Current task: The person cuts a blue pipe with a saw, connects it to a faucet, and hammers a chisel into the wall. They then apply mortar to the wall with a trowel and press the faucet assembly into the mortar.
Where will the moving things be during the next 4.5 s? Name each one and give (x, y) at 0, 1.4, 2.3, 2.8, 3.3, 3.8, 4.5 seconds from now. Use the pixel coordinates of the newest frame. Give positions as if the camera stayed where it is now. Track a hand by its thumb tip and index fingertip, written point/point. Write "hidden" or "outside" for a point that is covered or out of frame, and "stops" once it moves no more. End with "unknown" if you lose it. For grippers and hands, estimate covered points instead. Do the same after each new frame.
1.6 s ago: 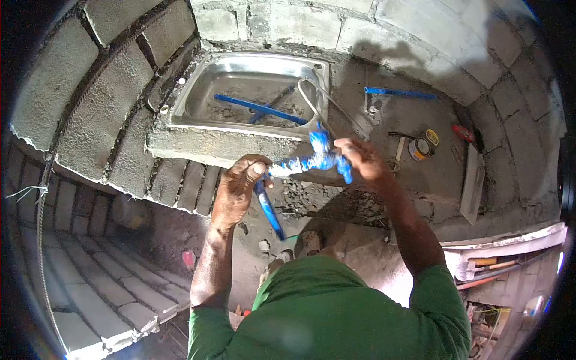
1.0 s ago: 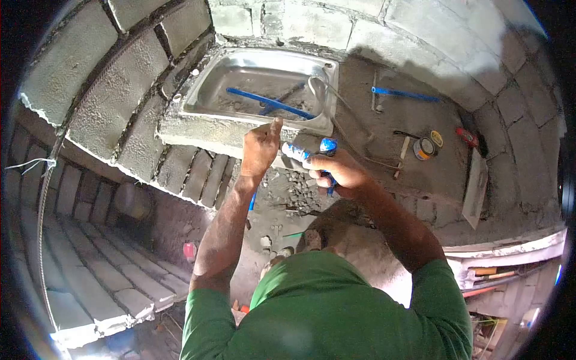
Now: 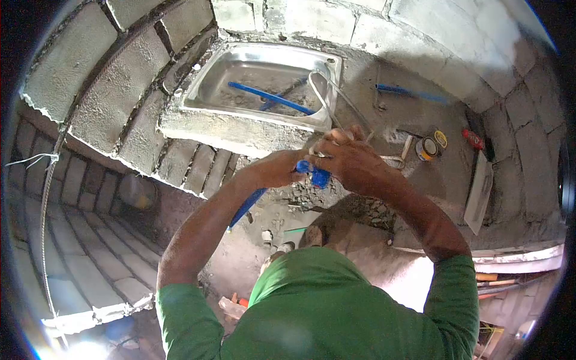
blue plastic faucet: (317, 173) (336, 133) (341, 152) (349, 127) (345, 135) (346, 130) (337, 146)
blue pipe with elbow fitting: (255, 197) (269, 181) (265, 181) (285, 171) (270, 173) (276, 180) (255, 188)
left hand: (300, 169)/(303, 154) (301, 139)/(301, 129) (307, 153)/(314, 139) (305, 128)/(310, 117) (297, 133)/(308, 120) (308, 140)/(311, 124) (313, 173)/(319, 156)
right hand: (333, 173)/(326, 153) (359, 122)/(352, 119) (346, 157)/(339, 145) (371, 115)/(346, 125) (354, 145)/(358, 104) (364, 133)/(358, 100) (362, 155)/(353, 143)

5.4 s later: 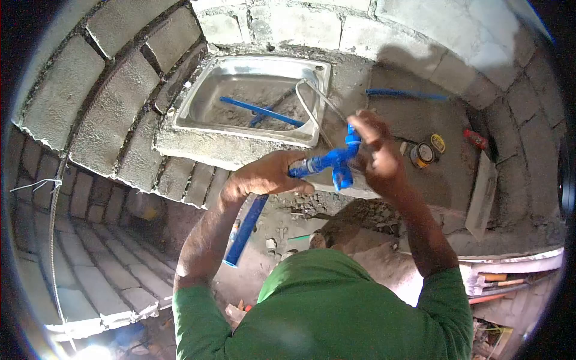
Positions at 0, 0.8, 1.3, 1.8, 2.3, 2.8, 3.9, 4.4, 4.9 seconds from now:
blue plastic faucet: (337, 158) (359, 165) (347, 170) (343, 160) (345, 176) (340, 155) (342, 167) (345, 158) (351, 170)
blue pipe with elbow fitting: (255, 211) (281, 173) (268, 177) (269, 188) (259, 182) (262, 177) (264, 181) (269, 182) (276, 172)
left hand: (314, 191)/(311, 174) (261, 118)/(298, 132) (281, 136)/(290, 148) (275, 140)/(280, 151) (266, 133)/(276, 152) (278, 133)/(287, 146) (274, 132)/(279, 150) (269, 134)/(278, 149) (289, 137)/(296, 143)
right hand: (352, 160)/(346, 139) (349, 175)/(346, 151) (360, 154)/(342, 158) (340, 174)/(344, 145) (375, 165)/(338, 172) (362, 147)/(329, 171) (354, 152)/(338, 169) (344, 174)/(364, 130) (361, 158)/(338, 170)

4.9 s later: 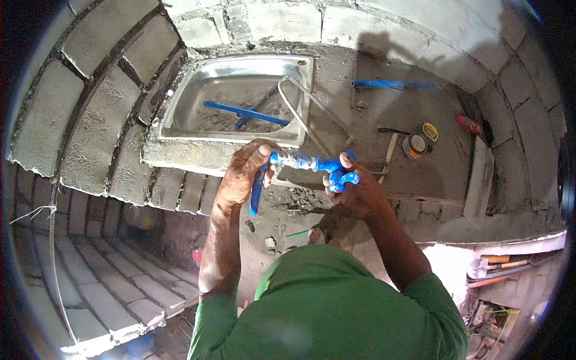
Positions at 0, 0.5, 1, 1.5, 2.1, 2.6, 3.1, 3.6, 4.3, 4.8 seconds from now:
blue plastic faucet: (337, 172) (333, 157) (358, 160) (362, 159) (452, 145) stops
blue pipe with elbow fitting: (258, 181) (257, 178) (284, 177) (292, 187) (265, 189) (240, 199) (227, 202) (229, 167) (231, 189) (274, 307)
left hand: (267, 144)/(277, 148) (262, 131)/(271, 138) (316, 163)/(301, 148) (289, 137)/(294, 142) (254, 163)/(260, 159) (224, 177)/(231, 177) (216, 185)/(224, 185) (220, 146)/(228, 148) (216, 176)/(225, 170) (261, 296)/(269, 300)
right hand: (347, 157)/(326, 170) (346, 162)/(349, 136) (344, 167)/(350, 149) (363, 174)/(359, 156) (451, 144)/(460, 143) (392, 93)/(391, 85) (249, 130)/(245, 122) (433, 150)/(436, 147) (421, 160)/(426, 151) (425, 155)/(424, 152)

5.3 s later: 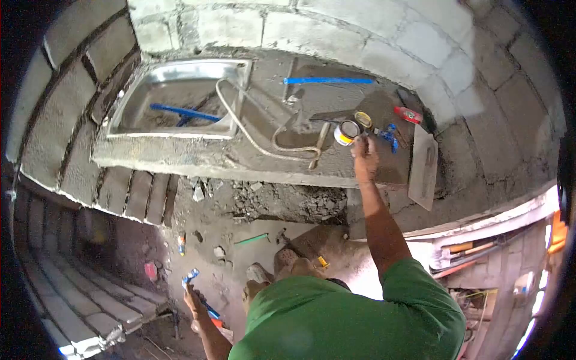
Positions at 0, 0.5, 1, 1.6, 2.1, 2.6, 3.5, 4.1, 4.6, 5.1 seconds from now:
blue pipe with elbow fitting: (199, 298) (221, 296) (239, 320) (225, 331) (187, 264) (117, 201) hidden hidden (124, 213) (180, 272)
pointed trowel with yellow and black handle: hidden hidden hidden hidden hidden hidden (119, 267) (120, 260) (137, 260) (166, 260)
left hand: (187, 284)/(194, 286) (220, 289)/(222, 291) (222, 308)/(229, 310) (210, 325)/(216, 325) (178, 267)/(183, 268) (141, 275)/(144, 275) (129, 276)/(129, 275) (123, 263)/(123, 265) (157, 276)/(160, 273) (176, 271)/(182, 270)
right hand: (358, 140)/(359, 139) (360, 141)/(357, 140) (354, 143)/(353, 138) (292, 183)/(294, 174) (196, 270)/(199, 263) (123, 208)/(118, 200) (134, 197)/(130, 187) (129, 196)/(125, 185) (123, 213)/(121, 208) (182, 280)/(185, 270)

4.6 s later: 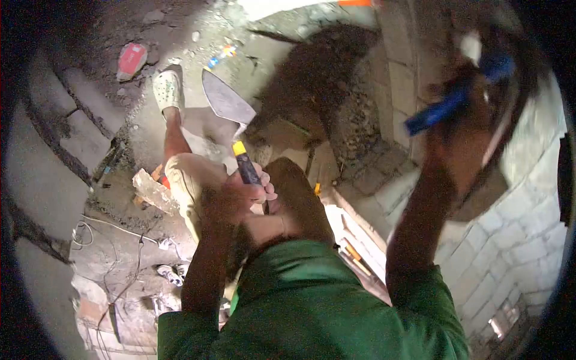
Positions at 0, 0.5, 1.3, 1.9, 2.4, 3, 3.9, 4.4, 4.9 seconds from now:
blue pipe with elbow fitting: (455, 101) (332, 222) (347, 232) (375, 232) (327, 292) (298, 322) (304, 319) (302, 319) (345, 307)
pointed trowel with yellow and black handle: (234, 121) (345, 204) (352, 193) (367, 213) (338, 250) (305, 273) (306, 272) (305, 268) (347, 292)
small teal electric fan: hidden hidden (256, 281) (256, 281) (256, 281) (262, 289) (271, 293) (277, 298) (286, 302)
left hand: (259, 188)/(256, 174) (334, 221)/(334, 216) (359, 217)/(353, 221) (374, 229)/(372, 226) (329, 279)/(328, 282) (302, 313)/(294, 318) (304, 305)/(302, 308) (302, 302)/(300, 303) (338, 312)/(338, 310)
right hand: (449, 86)/(454, 68) (328, 237)/(336, 218) (343, 281)/(339, 276) (323, 349)/(320, 347) (276, 310)/(272, 309) (272, 299)/(267, 298) (268, 298)/(264, 295) (266, 299)/(262, 296) (297, 323)/(296, 320)

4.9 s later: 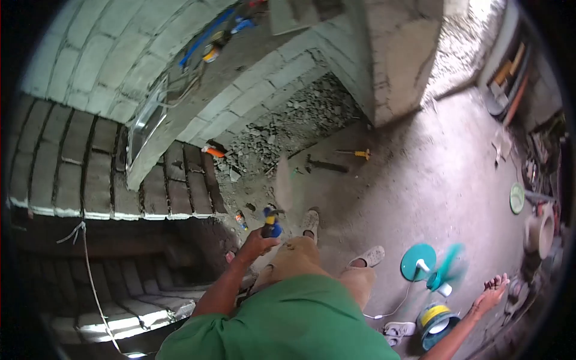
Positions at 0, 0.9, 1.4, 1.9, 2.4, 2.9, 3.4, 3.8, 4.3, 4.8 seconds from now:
blue pipe with elbow fitting: (271, 227) (161, 163) (152, 158) (157, 163) stops
pointed trowel with yellow and black handle: (271, 212) (173, 110) (145, 118) (132, 140) (134, 147) (132, 147) (131, 145) (136, 147) (132, 141) (137, 131)
left hand: (278, 241)/(273, 240) (168, 155)/(158, 150) (147, 156)/(155, 152) (152, 155)/(156, 157) (158, 154)/(157, 155) (154, 154)/(155, 154) (156, 153)/(158, 153) (148, 152)/(149, 154) (149, 152)/(151, 154) (153, 153)/(153, 157)
right hand: (498, 282)/(499, 275) (169, 157)/(172, 145) (153, 127)/(158, 125) (138, 145)/(144, 140) (141, 151)/(143, 146) (141, 150)/(142, 145) (138, 146)/(140, 142) (143, 144)/(143, 139) (139, 140)/(143, 137) (144, 135)/(150, 130)

